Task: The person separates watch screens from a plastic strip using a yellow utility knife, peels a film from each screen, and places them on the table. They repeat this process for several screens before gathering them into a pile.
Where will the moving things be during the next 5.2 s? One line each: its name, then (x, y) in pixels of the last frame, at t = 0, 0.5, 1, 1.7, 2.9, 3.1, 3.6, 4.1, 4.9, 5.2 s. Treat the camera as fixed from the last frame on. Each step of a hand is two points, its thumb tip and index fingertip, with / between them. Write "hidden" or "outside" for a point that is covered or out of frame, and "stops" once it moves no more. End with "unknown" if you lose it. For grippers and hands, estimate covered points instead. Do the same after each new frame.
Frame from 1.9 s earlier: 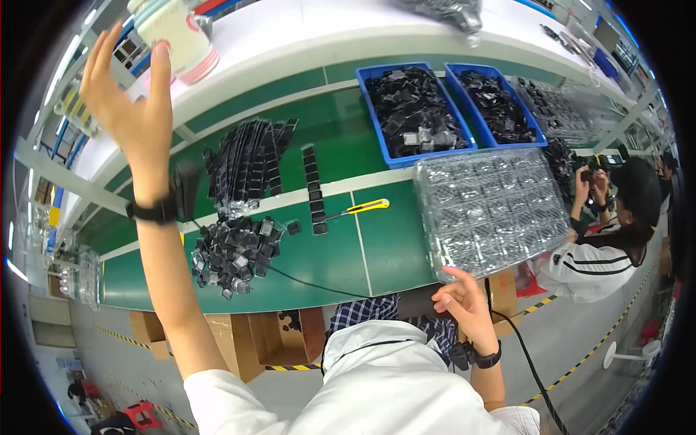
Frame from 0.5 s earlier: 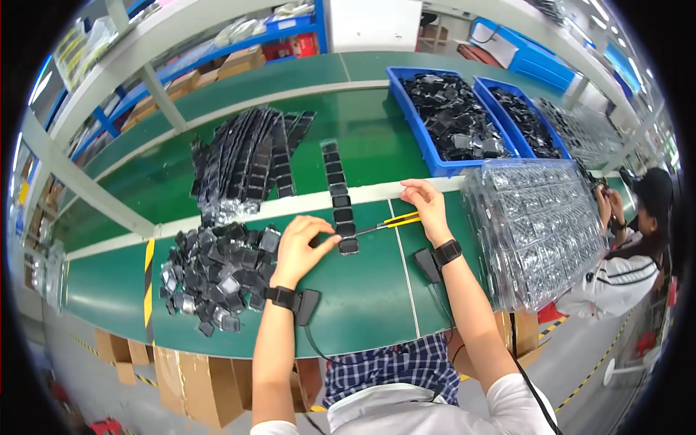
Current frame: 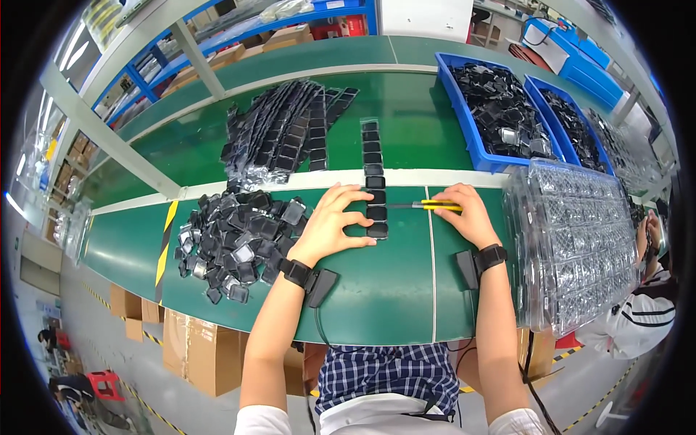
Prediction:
yellow utility knife: (433, 204) (413, 204) (410, 195) (447, 179) (411, 178) (413, 173) (445, 156) (432, 156) (412, 155) (418, 171)
plastic strip of watch screens: (374, 178) (367, 160) (370, 149) (378, 148) (382, 138) (384, 132) (389, 128) (395, 111) (384, 121) (369, 136)
black watch screen: (377, 231) (379, 210) (382, 199) (350, 195) hidden hidden hidden hidden hidden hidden
black watch screen: hidden hidden hidden (379, 198) (384, 185) (385, 177) (343, 163) hidden hidden hidden
black watch screen: hidden hidden hidden hidden hidden hidden (385, 173) (400, 151) (384, 161) (385, 176)
left hand: (369, 245)/(367, 226) (370, 220)/(369, 213) (378, 196)/(372, 187) (345, 187)/(340, 182) (380, 178)/(375, 171) (381, 172)/(376, 165) (338, 160)/(334, 148) (384, 160)/(387, 151) (378, 156)/(373, 147) (373, 173)/(370, 164)
right hand: (437, 215)/(436, 200) (416, 214)/(409, 198) (412, 204)/(406, 192) (447, 190)/(442, 177) (415, 184)/(407, 173) (420, 178)/(411, 168) (449, 163)/(445, 149) (438, 163)/(431, 148) (416, 160)/(407, 150) (423, 176)/(413, 167)

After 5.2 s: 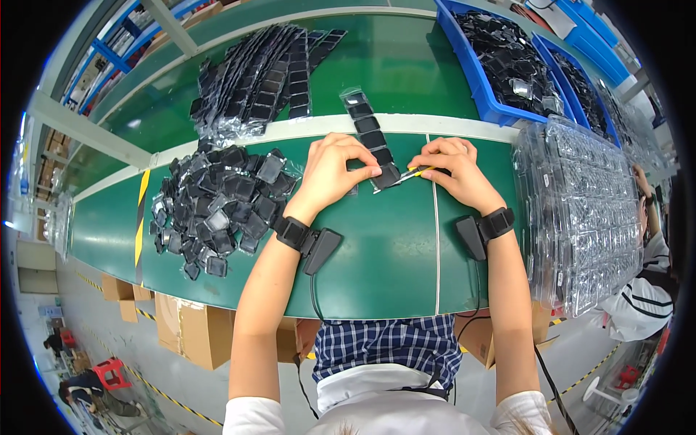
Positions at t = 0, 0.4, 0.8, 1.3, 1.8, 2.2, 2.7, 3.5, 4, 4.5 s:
yellow utility knife: (419, 171) (412, 182) (429, 176) (419, 186) (405, 181) (423, 178) (413, 175) (406, 184) (425, 189) (423, 169)
plastic strip of watch screens: (370, 136) (375, 147) (373, 159) (370, 153) (374, 158) (370, 156) (374, 157) (372, 166) (362, 164) (355, 165)
black watch screen: (386, 176) (383, 188) (344, 196) hidden hidden hidden hidden hidden hidden hidden
left hand: (374, 173)/(370, 164) (374, 184)/(369, 176) (336, 189)/(330, 182) (371, 197)/(373, 187) (372, 187)/(369, 179) (365, 181)/(361, 178) (374, 206)/(374, 194) (373, 188)/(369, 179) (363, 186)/(360, 180) (355, 204)/(356, 183)
right hand: (424, 176)/(414, 167) (417, 186)/(406, 178) (431, 183)/(422, 172) (418, 189)/(409, 179) (408, 187)/(399, 178) (426, 186)/(416, 178) (418, 181)/(409, 167) (410, 189)/(399, 182) (431, 193)/(420, 186) (430, 175)/(422, 163)

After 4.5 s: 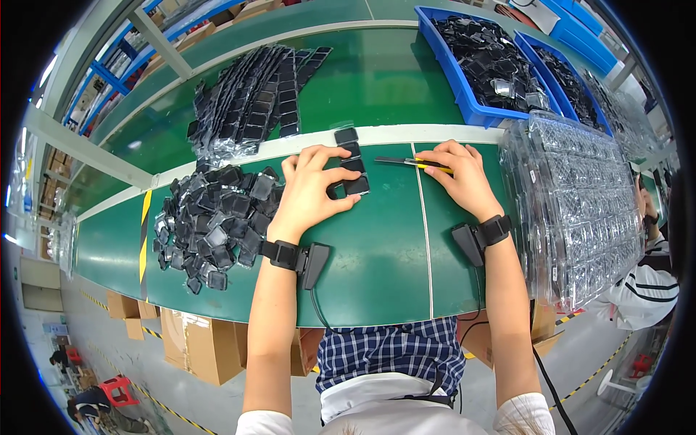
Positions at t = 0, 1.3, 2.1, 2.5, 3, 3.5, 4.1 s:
yellow utility knife: (422, 164) (424, 170) (417, 184) (409, 184) (419, 186) (422, 168) (417, 183)
plastic strip of watch screens: (351, 160) (371, 176) (380, 174) (379, 175) (382, 176) (371, 183) (378, 184)
black watch screen: (357, 186) (341, 186) hidden hidden hidden hidden hidden
black watch screen: hidden (371, 196) (384, 192) (384, 192) (385, 195) (339, 181) hidden
left hand: (352, 200)/(353, 178) (339, 180)/(333, 175) (376, 189)/(372, 182) (378, 186)/(373, 180) (378, 189)/(373, 183) (347, 192)/(346, 177) (371, 184)/(367, 178)
right hand: (429, 171)/(421, 159) (430, 177)/(421, 164) (418, 193)/(407, 183) (414, 189)/(402, 181) (426, 192)/(414, 184) (431, 176)/(420, 162) (420, 188)/(408, 178)

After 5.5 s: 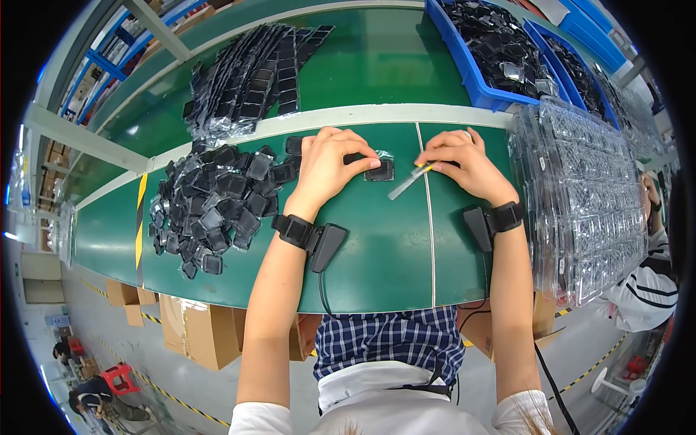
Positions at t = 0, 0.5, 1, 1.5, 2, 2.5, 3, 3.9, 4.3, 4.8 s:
yellow utility knife: (422, 169) (459, 132) (448, 138) (446, 138) (449, 133) (421, 163) (405, 173) (424, 172) (412, 156) (402, 170)
plastic strip of watch screens: (287, 74) (287, 74) (287, 74) (287, 69) (316, 70) (344, 111) (346, 119) (354, 123) stops
black watch screen: (378, 171) (378, 176) (300, 182) hidden hidden hidden hidden hidden hidden hidden
black watch screen: hidden hidden hidden hidden hidden (374, 167) (372, 177) (366, 180) hidden hidden
left hand: (376, 165)/(370, 160) (398, 180)/(396, 140) (296, 159)/(289, 145) (308, 126)/(301, 109) (335, 118)/(351, 102) (370, 172)/(376, 152) (367, 173)/(366, 165) (362, 174)/(360, 168) (358, 192)/(362, 165) (356, 165)/(355, 154)
right hand: (435, 168)/(422, 161) (461, 137)/(452, 123) (458, 143)/(445, 130) (457, 144)/(447, 131) (457, 140)/(449, 127) (424, 167)/(412, 155) (415, 176)/(400, 167) (428, 179)/(419, 168) (415, 163)/(406, 146) (410, 174)/(395, 160)

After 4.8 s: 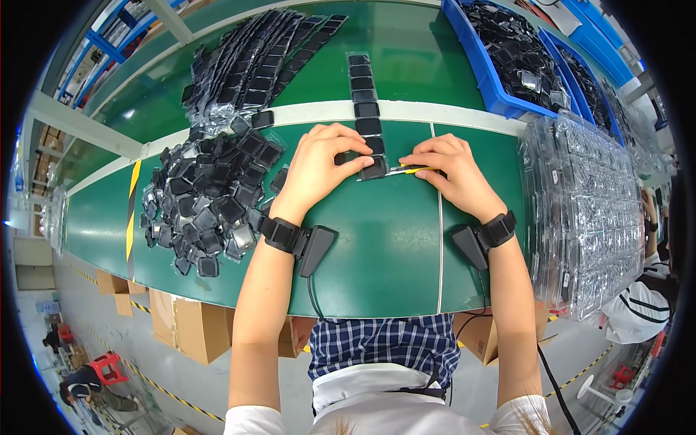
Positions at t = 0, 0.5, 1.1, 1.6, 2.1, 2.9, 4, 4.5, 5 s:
yellow utility knife: (411, 170) (402, 159) (426, 151) (414, 169) (407, 163) (427, 148) (435, 165) (429, 155) (421, 168)
plastic strip of watch screens: (368, 114) (370, 114) (369, 116) (372, 120) (373, 122) (372, 120) (383, 130) (386, 133) (379, 132)
black watch screen: (373, 167) (374, 168) (337, 159) hidden hidden hidden hidden hidden hidden
left hand: (364, 162)/(364, 151) (369, 161)/(365, 153) (350, 173)/(351, 151) (371, 165)/(369, 156) (376, 166)/(369, 157) (373, 188)/(377, 168) (372, 165)/(366, 159) (370, 188)/(376, 170) (381, 162)/(376, 154)
right hand: (419, 175)/(405, 160) (411, 163)/(396, 154) (437, 160)/(423, 143) (423, 173)/(407, 161) (418, 166)/(404, 158) (439, 157)/(426, 141) (444, 170)/(430, 162) (438, 162)/(427, 147) (428, 173)/(415, 163)

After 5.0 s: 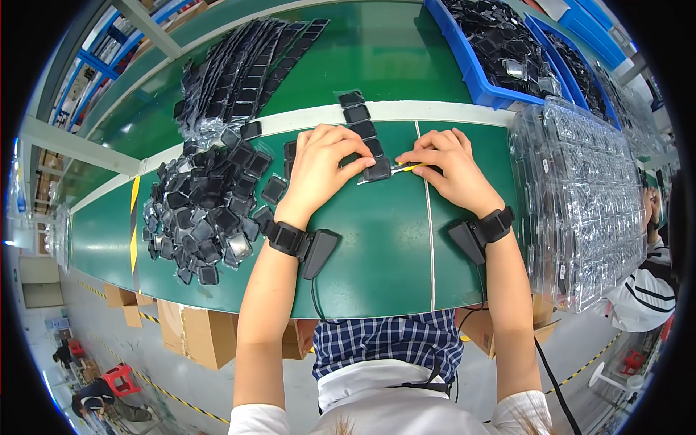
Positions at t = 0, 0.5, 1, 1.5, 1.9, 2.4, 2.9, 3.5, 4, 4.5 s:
yellow utility knife: (409, 166) (402, 168) (431, 156) (413, 159) (410, 167) (409, 168) (413, 171) (421, 155) (411, 171) (405, 167)
plastic strip of watch screens: (363, 134) (366, 137) (367, 138) (371, 138) (370, 140) (368, 142) (373, 147) (372, 149) (373, 152) (377, 153)
black watch screen: (376, 170) (373, 172) (362, 164) hidden hidden hidden hidden hidden hidden hidden
left hand: (368, 163)/(363, 156) (363, 165)/(359, 158) (350, 159)/(345, 154) (367, 193)/(373, 173) (367, 168)/(363, 158) (367, 167)/(363, 157) (366, 168)/(362, 161) (364, 193)/(368, 174) (367, 170)/(362, 162) (371, 169)/(366, 161)
right hand: (417, 171)/(402, 161) (412, 170)/(397, 162) (438, 164)/(425, 155) (425, 164)/(411, 150) (420, 170)/(405, 161) (418, 170)/(403, 162) (424, 175)/(409, 166) (428, 161)/(415, 147) (420, 176)/(404, 166) (412, 170)/(398, 162)

